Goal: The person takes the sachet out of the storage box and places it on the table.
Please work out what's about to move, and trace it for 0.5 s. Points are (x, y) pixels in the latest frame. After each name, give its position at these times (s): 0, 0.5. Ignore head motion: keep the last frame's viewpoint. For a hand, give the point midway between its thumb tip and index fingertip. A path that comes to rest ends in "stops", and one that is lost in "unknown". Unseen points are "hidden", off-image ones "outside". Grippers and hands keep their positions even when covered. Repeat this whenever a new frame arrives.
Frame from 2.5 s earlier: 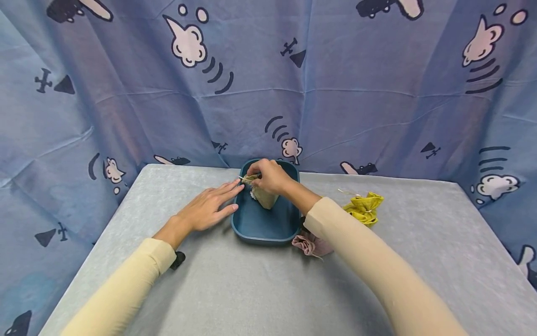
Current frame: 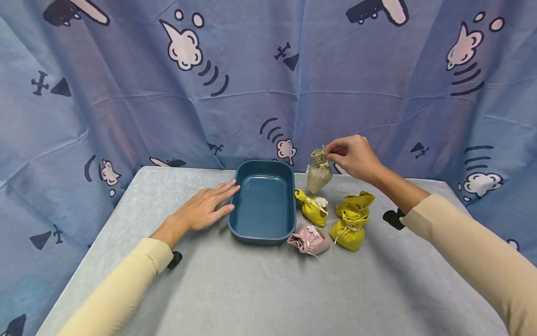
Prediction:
beige drawstring sachet: (319, 174) (332, 179)
right hand: (334, 156) (346, 164)

